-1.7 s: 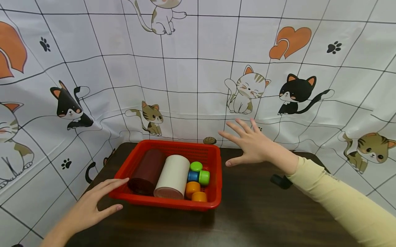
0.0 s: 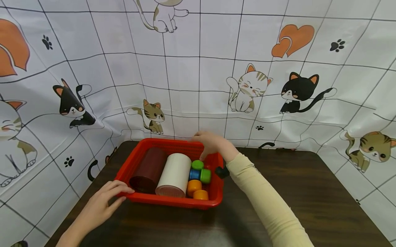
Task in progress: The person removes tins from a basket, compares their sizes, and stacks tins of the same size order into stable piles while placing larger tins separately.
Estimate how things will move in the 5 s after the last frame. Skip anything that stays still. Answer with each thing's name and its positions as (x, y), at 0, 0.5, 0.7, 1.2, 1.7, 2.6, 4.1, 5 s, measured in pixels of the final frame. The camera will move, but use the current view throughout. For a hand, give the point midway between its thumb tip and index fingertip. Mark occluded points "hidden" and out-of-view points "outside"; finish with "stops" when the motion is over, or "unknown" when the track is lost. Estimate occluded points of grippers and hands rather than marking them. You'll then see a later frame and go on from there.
small green tin: (197, 165) (197, 165) (197, 165) (197, 165) (199, 166) (198, 161) (231, 147) (241, 152)
right hand: (192, 150) (194, 158) (195, 159) (196, 162) (197, 166) (194, 160) (229, 148) (239, 152)

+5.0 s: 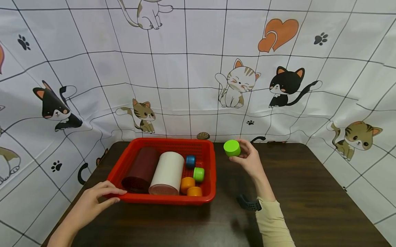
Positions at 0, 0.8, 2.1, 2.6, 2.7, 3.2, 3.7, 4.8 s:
small green tin: (232, 148) (231, 157) (230, 167) stops
right hand: (230, 148) (229, 157) (228, 168) (228, 169) (228, 169) (228, 169) (228, 168) (208, 139)

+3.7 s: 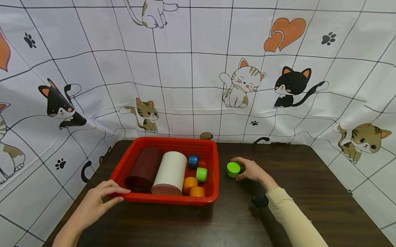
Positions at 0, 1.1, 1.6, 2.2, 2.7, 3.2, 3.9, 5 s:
small blue tin: (194, 162) (194, 162) (194, 162) (194, 162) (194, 162) (192, 163) (195, 157) (217, 141)
right hand: (231, 169) (212, 139) (197, 140) (189, 152) (190, 158) (189, 162) (191, 157) (214, 141)

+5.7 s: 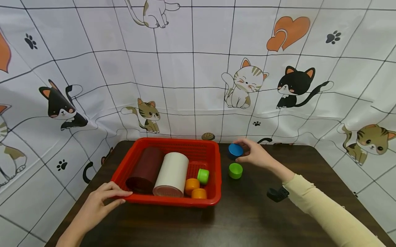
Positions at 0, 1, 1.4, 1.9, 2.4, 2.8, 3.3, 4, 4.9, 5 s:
small blue tin: (236, 151) (237, 163) (236, 164) stops
right hand: (232, 151) (234, 162) (234, 163) (234, 163) (234, 164) (233, 164) (231, 159) (211, 146) (193, 167) (193, 168)

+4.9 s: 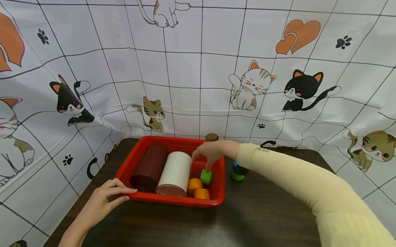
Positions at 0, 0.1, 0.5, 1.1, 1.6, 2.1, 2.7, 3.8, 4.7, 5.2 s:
small green tin: (206, 177) (206, 177) (206, 177) (206, 176) (207, 175) (204, 170) (200, 157) (224, 145) (242, 155) (243, 158)
right hand: (197, 167) (197, 168) (199, 172) (199, 177) (201, 176) (199, 171) (197, 159) (219, 146) (237, 155) (239, 157)

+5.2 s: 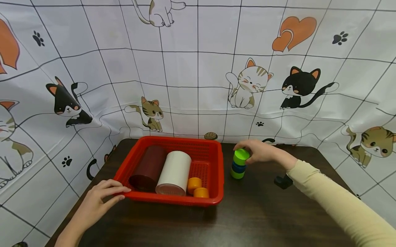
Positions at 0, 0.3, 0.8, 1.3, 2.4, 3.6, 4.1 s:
right hand: (237, 156) (237, 157) (237, 158) (237, 158) (223, 154) (195, 179) (193, 183)

